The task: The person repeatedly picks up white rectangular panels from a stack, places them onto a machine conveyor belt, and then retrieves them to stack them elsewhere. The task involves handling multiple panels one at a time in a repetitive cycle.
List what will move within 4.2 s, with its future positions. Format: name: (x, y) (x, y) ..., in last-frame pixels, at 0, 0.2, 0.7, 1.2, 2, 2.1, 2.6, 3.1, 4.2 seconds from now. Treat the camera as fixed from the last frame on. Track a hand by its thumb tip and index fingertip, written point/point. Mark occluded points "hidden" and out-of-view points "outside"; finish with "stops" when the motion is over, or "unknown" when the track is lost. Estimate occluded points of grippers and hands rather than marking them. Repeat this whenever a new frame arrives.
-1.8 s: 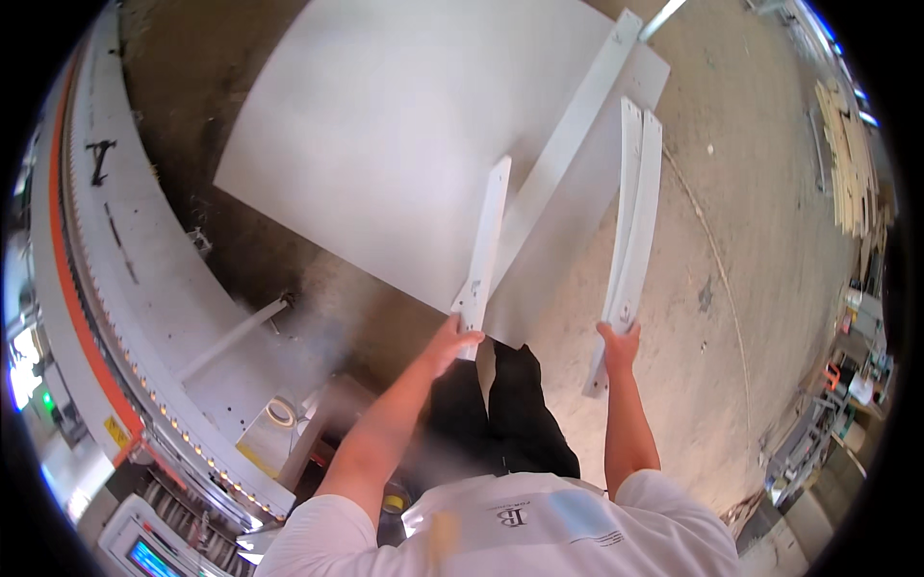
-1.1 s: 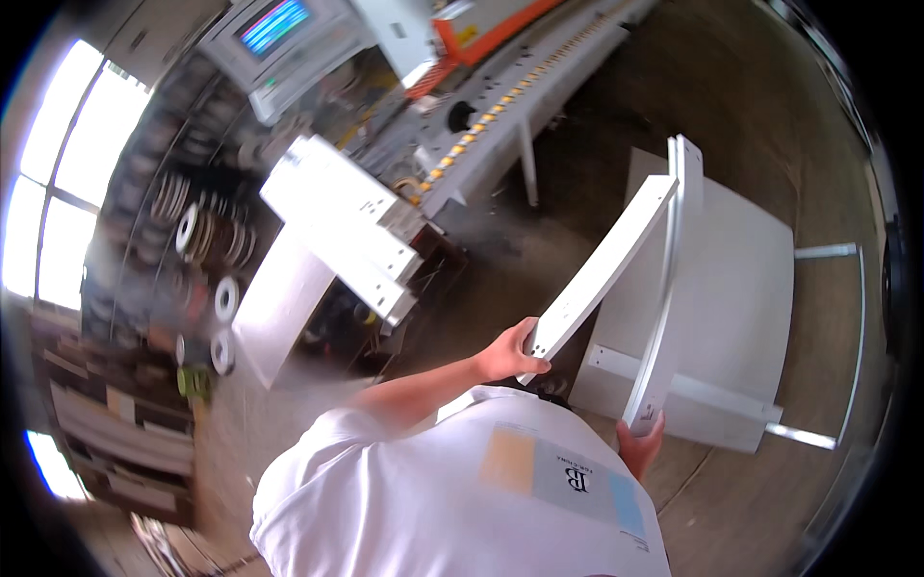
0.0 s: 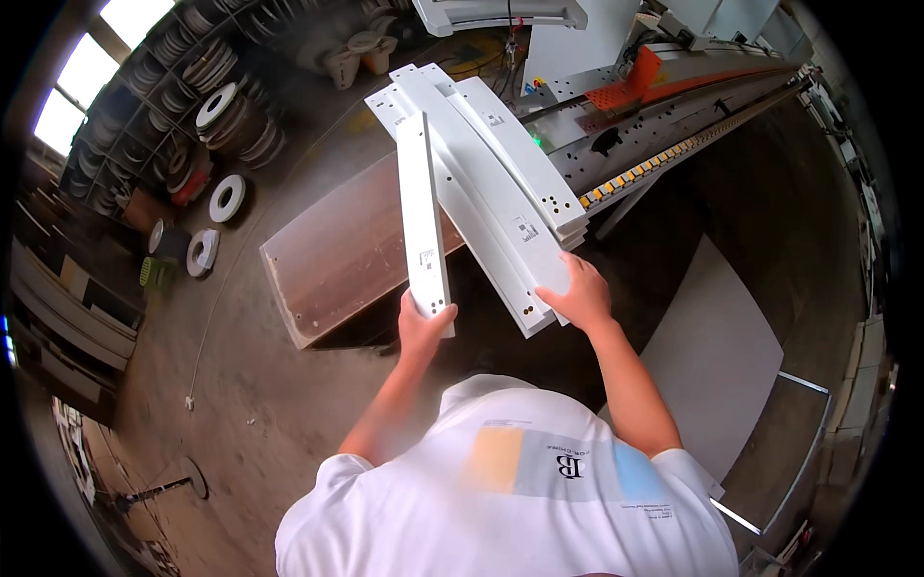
short white panel: (419, 213) (443, 193) (447, 174) (433, 158) stops
long white panel: (676, 459) (676, 459) (676, 459) (676, 459) (672, 482) (674, 485) (720, 441) (794, 351) (697, 166)
pair of long white panels: (494, 195) (510, 217) stops
left hand: (454, 307)/(423, 285) (478, 273)/(442, 256) (553, 279)/(556, 261) (589, 394)/(587, 388) (611, 395)/(605, 393) (621, 389)/(616, 387) (682, 369)/(679, 368) (746, 346)/(743, 340) (683, 211)/(679, 194)
right hand: (546, 288)/(567, 253) (582, 329)/(597, 308) (607, 438)/(608, 442) (623, 428)/(612, 439) (620, 467)/(605, 487) (635, 475)/(619, 489) (730, 433)/(712, 433) (678, 447)/(700, 454) (718, 250)/(715, 266)

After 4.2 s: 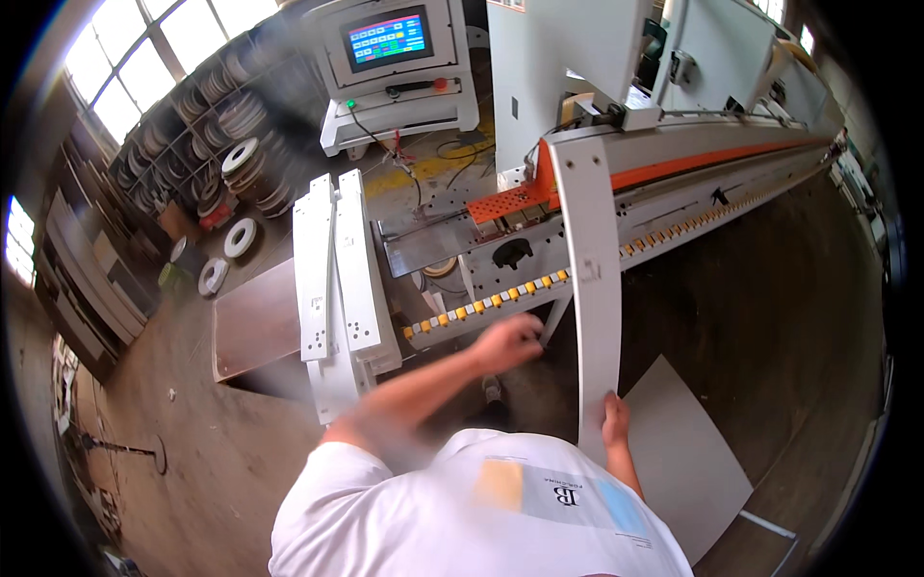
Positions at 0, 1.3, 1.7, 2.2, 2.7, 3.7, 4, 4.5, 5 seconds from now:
long white panel: (596, 288) (590, 312) (572, 315) (546, 276) (545, 268) (617, 273) (638, 262) (688, 162) (688, 162)
short white panel: (358, 267) (358, 267) (358, 267) (358, 267) (358, 267) (358, 267) (358, 267) (352, 257) (452, 258)
left hand: (536, 350)/(540, 328) (437, 78)/(436, 74) (503, 224)/(506, 222) (534, 273)/(508, 254) (534, 270)/(515, 255) (567, 241)/(564, 233) (438, 242)/(430, 233) (367, 253)/(351, 260) (468, 260)/(458, 268)
right hand: (609, 394)/(605, 412) (613, 378)/(610, 397) (618, 392)/(618, 411) (603, 369)/(606, 393) (596, 351)/(596, 377) (651, 315)/(649, 334) (668, 286)/(671, 293) (567, 267)/(568, 263) (526, 318)/(530, 306)

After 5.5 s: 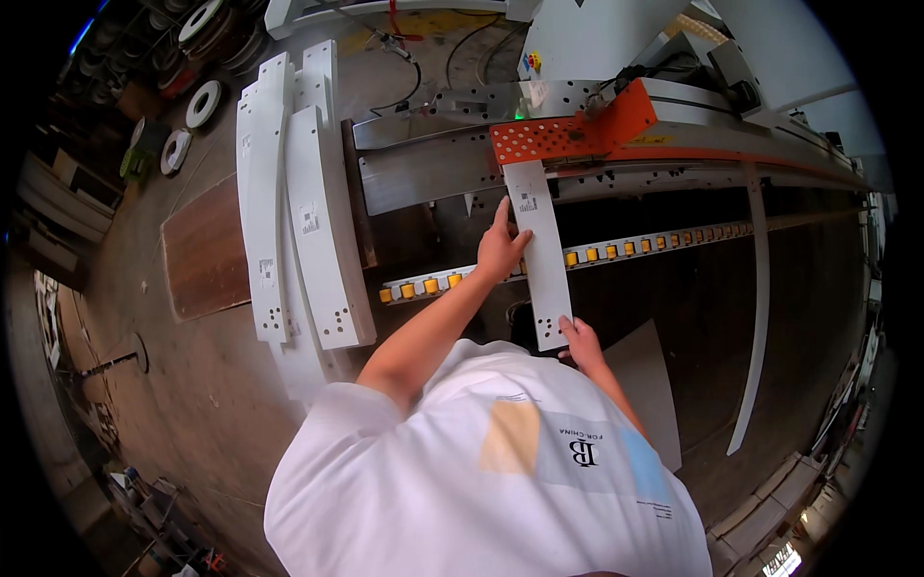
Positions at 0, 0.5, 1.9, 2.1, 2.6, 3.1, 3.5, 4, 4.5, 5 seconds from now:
short white panel: (264, 199) (264, 199) (255, 203) (242, 223) (451, 234) (542, 252) (579, 243) (641, 239) (813, 239) (813, 239)
short white panel: (541, 252) (581, 235) (837, 234) stops
left hand: (528, 235)/(506, 206) (558, 226)/(535, 193) (281, 222)/(243, 222) (255, 213)/(249, 211) (475, 228)/(460, 229) (529, 232)/(507, 200) (557, 225)/(535, 191) (606, 215)/(603, 187) (429, 260)/(423, 235) (355, 313)/(327, 296)
right hand: (561, 320)/(556, 326) (587, 314)/(581, 325) (597, 317)/(596, 316) (575, 300)/(577, 291) (532, 320)/(540, 301) (556, 325)/(555, 325) (581, 317)/(578, 318) (638, 300)/(634, 301) (625, 263)/(624, 259) (390, 297)/(392, 294)

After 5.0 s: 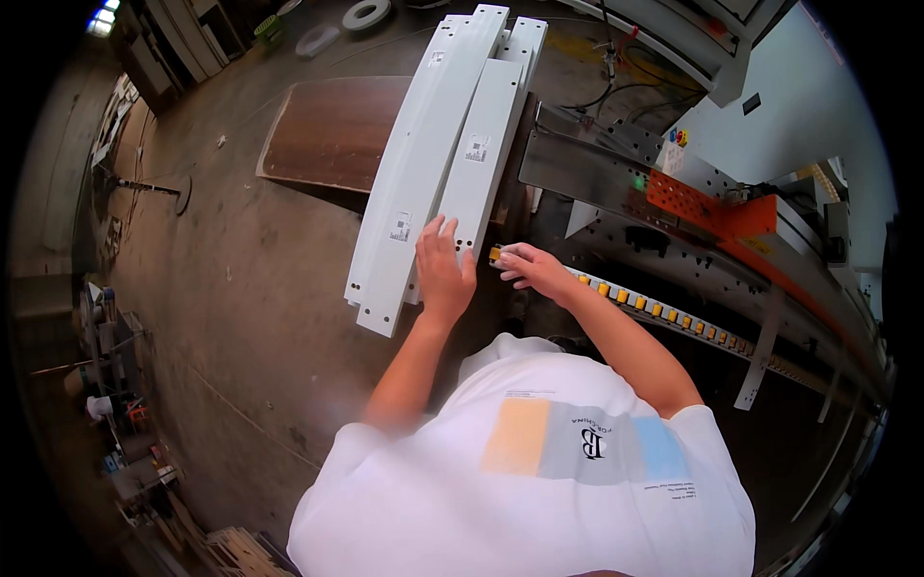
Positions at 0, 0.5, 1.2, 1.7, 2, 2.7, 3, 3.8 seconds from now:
short white panel: (472, 162) (559, 203) (656, 295) (698, 308) (717, 322) (766, 348) stops
short white panel: hidden (476, 161) (476, 161) (476, 161) (476, 161) (479, 155) (489, 162) (628, 276)
left hand: (469, 252)/(455, 223) (544, 240)/(531, 214) (641, 275)/(637, 235) (673, 284)/(668, 250) (694, 291)/(697, 265) (493, 200)/(485, 166) (507, 200)/(493, 166) (620, 269)/(617, 229)
right hand: (506, 257)/(502, 257) (578, 310)/(582, 299) (622, 357)/(617, 363) (656, 366)/(650, 369) (683, 373)/(679, 374) (660, 325)/(667, 318) (590, 298)/(598, 277) (604, 362)/(599, 363)

